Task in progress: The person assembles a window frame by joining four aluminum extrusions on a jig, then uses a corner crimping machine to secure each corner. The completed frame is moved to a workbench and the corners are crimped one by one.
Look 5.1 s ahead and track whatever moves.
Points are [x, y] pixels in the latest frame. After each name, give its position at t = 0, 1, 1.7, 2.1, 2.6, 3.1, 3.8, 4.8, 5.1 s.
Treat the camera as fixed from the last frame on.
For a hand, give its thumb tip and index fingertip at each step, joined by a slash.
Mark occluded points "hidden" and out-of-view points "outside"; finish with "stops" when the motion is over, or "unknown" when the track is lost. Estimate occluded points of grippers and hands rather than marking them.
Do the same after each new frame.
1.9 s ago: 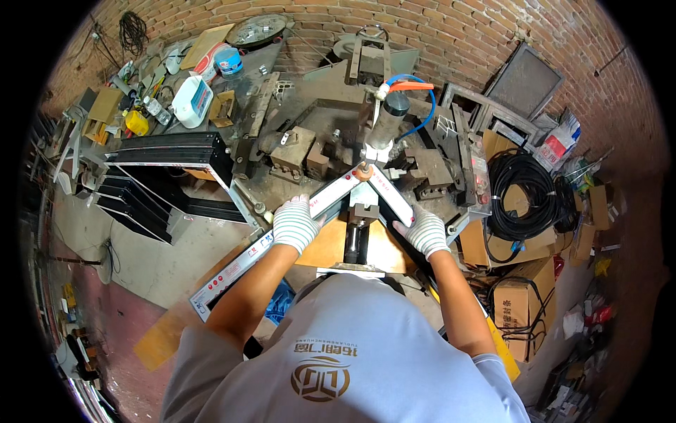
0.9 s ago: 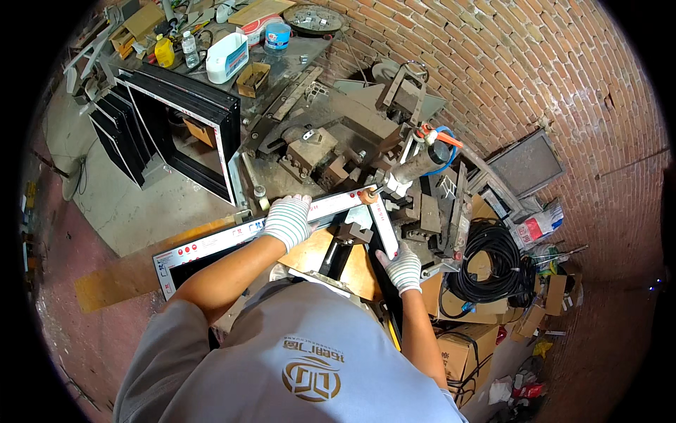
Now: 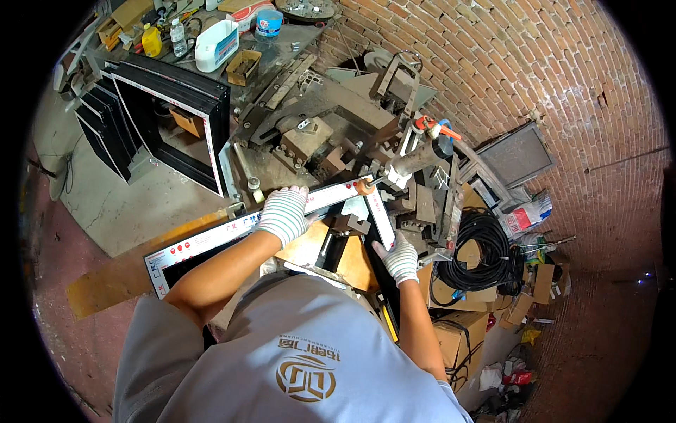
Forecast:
black aluminum window frame with white printed film: [304, 239] [332, 243] [324, 251] [283, 269] [281, 271] [280, 276] [279, 276] [248, 365] [253, 358]
pneumatic clamp arm with orange handle and blue hose: [416, 157] [372, 128] [379, 130] stops
left hand: [315, 216]/[300, 196] [327, 126]/[313, 120] [262, 231]/[252, 201] [263, 233]/[252, 209] [272, 230]/[260, 201] [210, 265]/[186, 243] [179, 289]/[168, 299] [197, 392]/[190, 392] [215, 393]/[211, 392]
right hand: [373, 244]/[392, 234] [365, 244]/[377, 237] [463, 200]/[468, 198] [452, 202]/[454, 193] [450, 195]/[456, 192] [451, 190]/[459, 182] [376, 234]/[384, 211] [318, 326]/[328, 307] [301, 315]/[309, 296]

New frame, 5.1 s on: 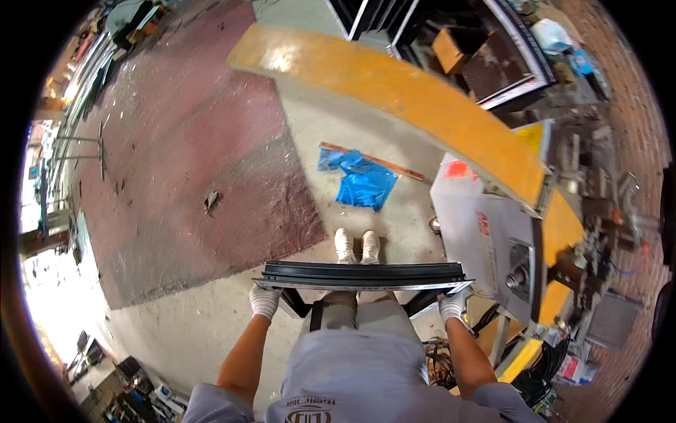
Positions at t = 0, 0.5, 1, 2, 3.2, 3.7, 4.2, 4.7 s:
black aluminum window frame with white printed film: [361, 286] [367, 279] [366, 261] [340, 284] [283, 283] [285, 206] [273, 141] [264, 78]
left hand: [281, 281]/[274, 276] [292, 267]/[290, 266] [307, 262]/[301, 261] [308, 342]/[304, 337] [247, 354]/[246, 349] [194, 313]/[198, 311] [184, 225]/[188, 226] [130, 93]/[133, 93]
right hand: [438, 287]/[454, 278] [428, 294]/[433, 291] [386, 286]/[390, 265] [366, 290]/[369, 267] [317, 311]/[324, 263] [312, 241]/[324, 211] [276, 186]/[312, 152] [263, 105]/[289, 89]

